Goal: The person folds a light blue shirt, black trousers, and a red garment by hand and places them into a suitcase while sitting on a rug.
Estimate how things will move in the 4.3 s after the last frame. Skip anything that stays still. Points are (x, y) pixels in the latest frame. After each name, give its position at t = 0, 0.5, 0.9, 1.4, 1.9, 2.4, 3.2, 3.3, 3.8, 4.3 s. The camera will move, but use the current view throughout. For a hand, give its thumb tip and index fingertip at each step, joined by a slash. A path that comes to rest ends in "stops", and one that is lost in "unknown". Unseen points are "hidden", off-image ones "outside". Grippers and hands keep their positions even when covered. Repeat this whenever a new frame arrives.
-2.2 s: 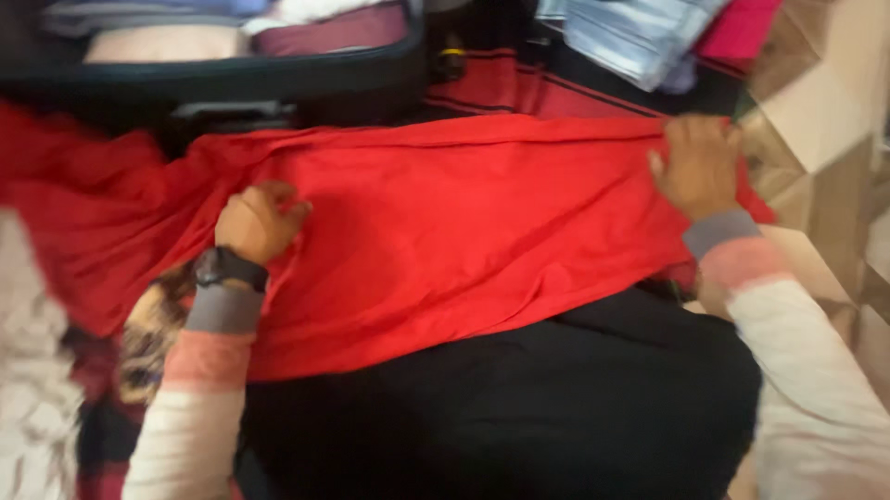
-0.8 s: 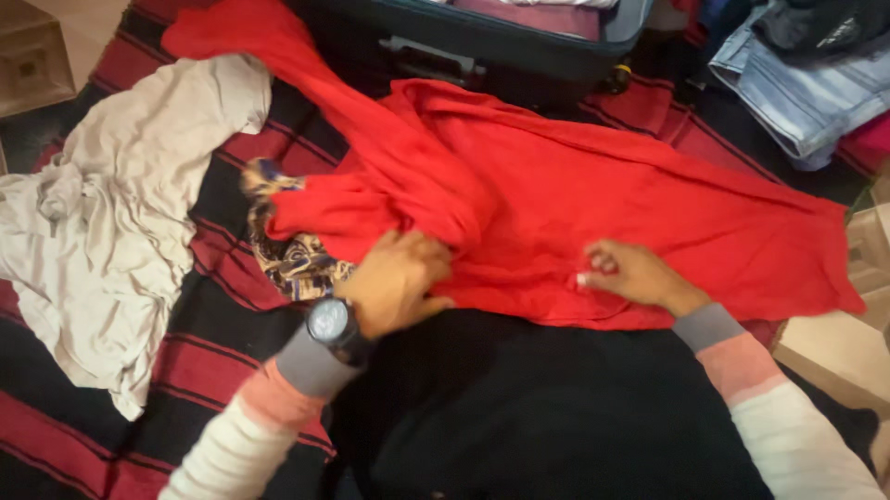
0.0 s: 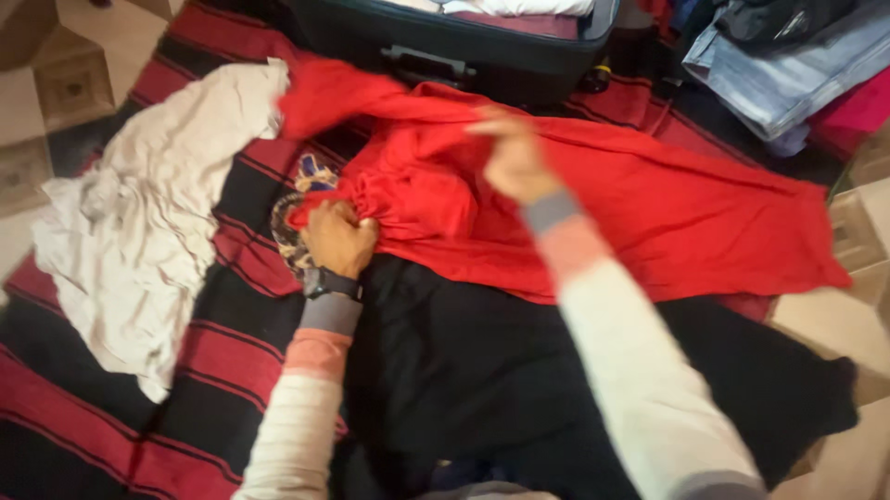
red garment with patterned trim: (535, 208) (549, 210) (557, 210) (560, 235) (560, 230) (561, 223) (551, 224) (548, 230) (572, 234) (570, 233)
left hand: (365, 219)/(353, 222) (369, 217)/(355, 195) (433, 221)/(436, 215) (456, 323)/(451, 301) (456, 196)/(456, 179) (386, 129)/(382, 133) (516, 261)/(515, 224) (515, 285)/(519, 262) (518, 339)/(524, 328) (529, 193)/(533, 173)
right hand: (494, 143)/(493, 137) (736, 214)/(731, 215) (652, 244)/(647, 233) outside/(830, 237) (688, 314)/(679, 284) (701, 288)/(701, 269) (741, 269)/(755, 267) (734, 263)/(752, 260) outside (817, 277)/(814, 299)

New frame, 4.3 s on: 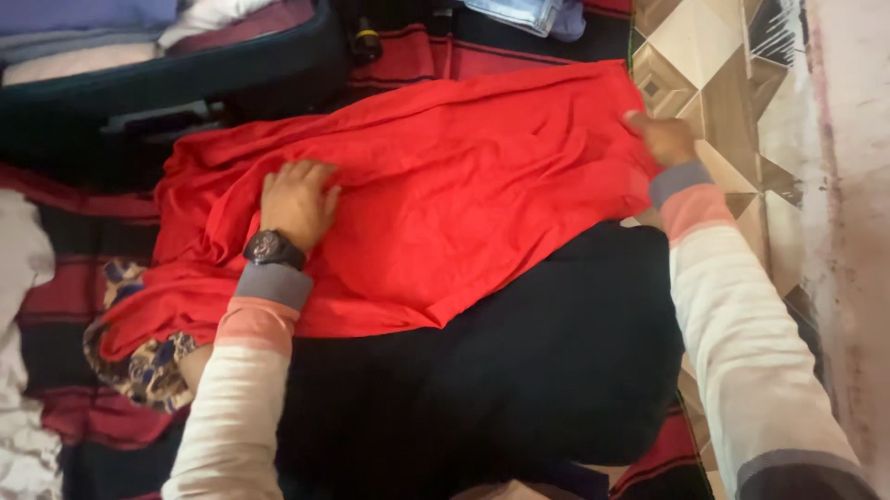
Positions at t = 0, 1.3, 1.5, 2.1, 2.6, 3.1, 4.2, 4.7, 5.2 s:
red garment with patterned trim: (410, 201) (407, 182) (406, 177) (407, 194) (389, 191) (405, 180) (416, 176) (408, 180) (415, 177)
left hand: (340, 191)/(332, 169) (281, 135)/(277, 135) (317, 132)/(296, 104) (430, 263)/(418, 226) (426, 299)/(413, 272) (411, 270)/(406, 268) (224, 231)/(220, 229) (305, 320)/(303, 294) (346, 279)/(343, 278)
right hand: (634, 120)/(643, 139) (606, 65)/(612, 60) (599, 69)/(622, 76) (630, 104)/(656, 87) (620, 139)/(647, 145) (671, 94)/(700, 74) (658, 102)/(688, 93) (662, 109)/(689, 101) (662, 102)/(686, 88)

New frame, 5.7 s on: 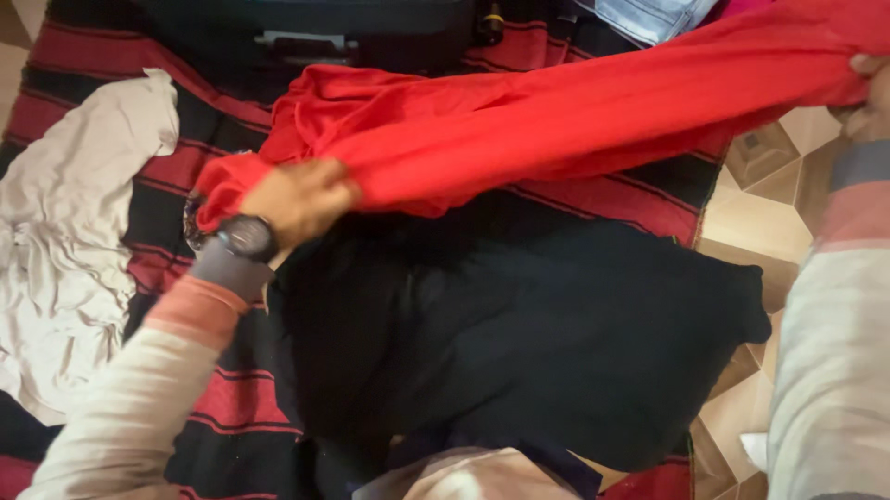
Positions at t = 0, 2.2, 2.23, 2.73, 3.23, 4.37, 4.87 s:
red garment with patterned trim: (515, 132) (529, 139) (528, 153) (495, 183) (453, 174) (420, 169) (460, 163)
left hand: (337, 201)/(347, 185) (324, 210)/(333, 202) (338, 224)/(346, 217) (247, 163)/(239, 156) (174, 160)/(171, 135) (214, 210)/(215, 204) (188, 205)/(194, 184)
right hand: (847, 63)/(846, 27) (810, 166)/(816, 164) (807, 181)/(813, 180) (754, 205)/(769, 201) (516, 190)/(515, 172) outside/(378, 10) (245, 199)/(223, 204)

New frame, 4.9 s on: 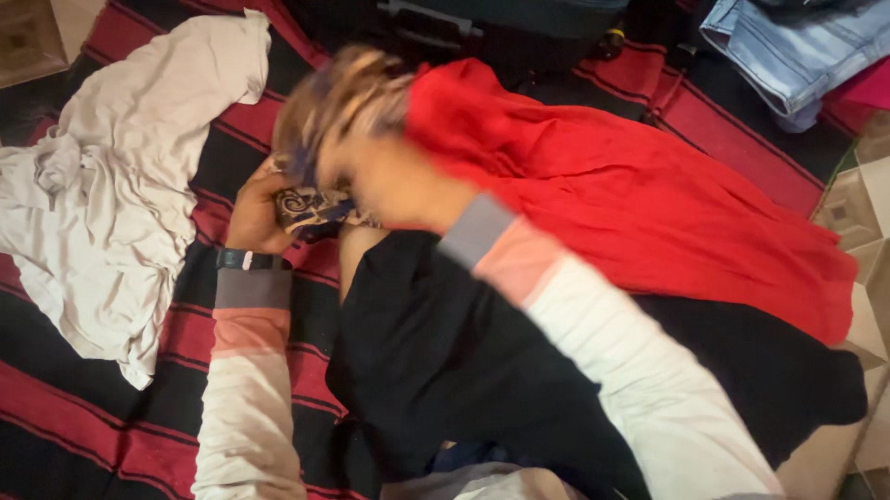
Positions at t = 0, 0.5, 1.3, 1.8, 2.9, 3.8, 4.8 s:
red garment with patterned trim: (584, 194) (580, 202) (574, 193) (598, 197) (619, 218) (576, 230) (535, 216)
left hand: (292, 173)/(302, 152) (302, 134)/(343, 165) (300, 182)/(318, 193) (359, 123)/(318, 47) (483, 198)/(471, 138) (432, 149)/(412, 139) (403, 166)/(377, 161)
right hand: (358, 182)/(335, 183) (349, 246)/(334, 225) (353, 238)/(343, 220) (408, 210)/(405, 194) (522, 300)/(558, 261) (779, 302)/(830, 322) (656, 225)/(669, 216)

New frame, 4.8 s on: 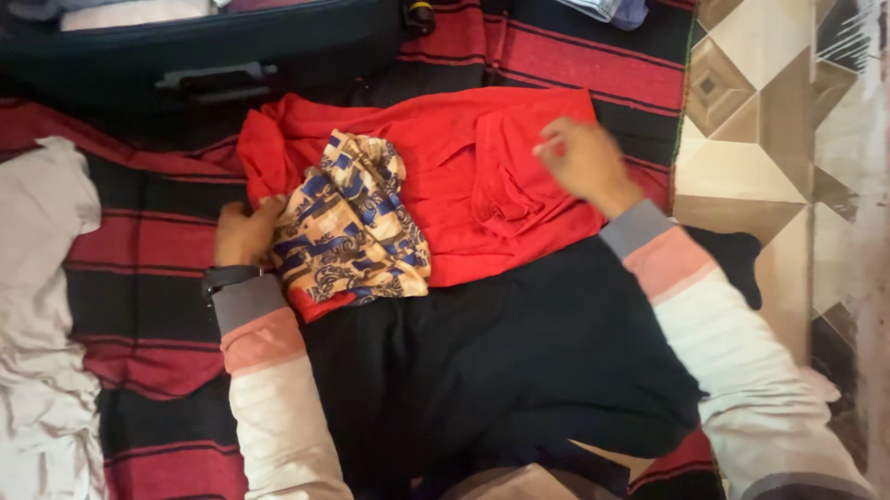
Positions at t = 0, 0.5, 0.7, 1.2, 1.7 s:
red garment with patterned trim: (424, 194) (492, 180) (496, 173) (500, 182) (450, 158)
left hand: (276, 200)/(252, 205) (445, 150)/(424, 123) (511, 181)/(498, 143) (424, 203)/(409, 190) (435, 169)/(413, 144)
right hand: (536, 156)/(547, 141) (568, 128)/(588, 108) (585, 135)/(607, 117) (594, 224)/(615, 220) (578, 111)/(587, 116)

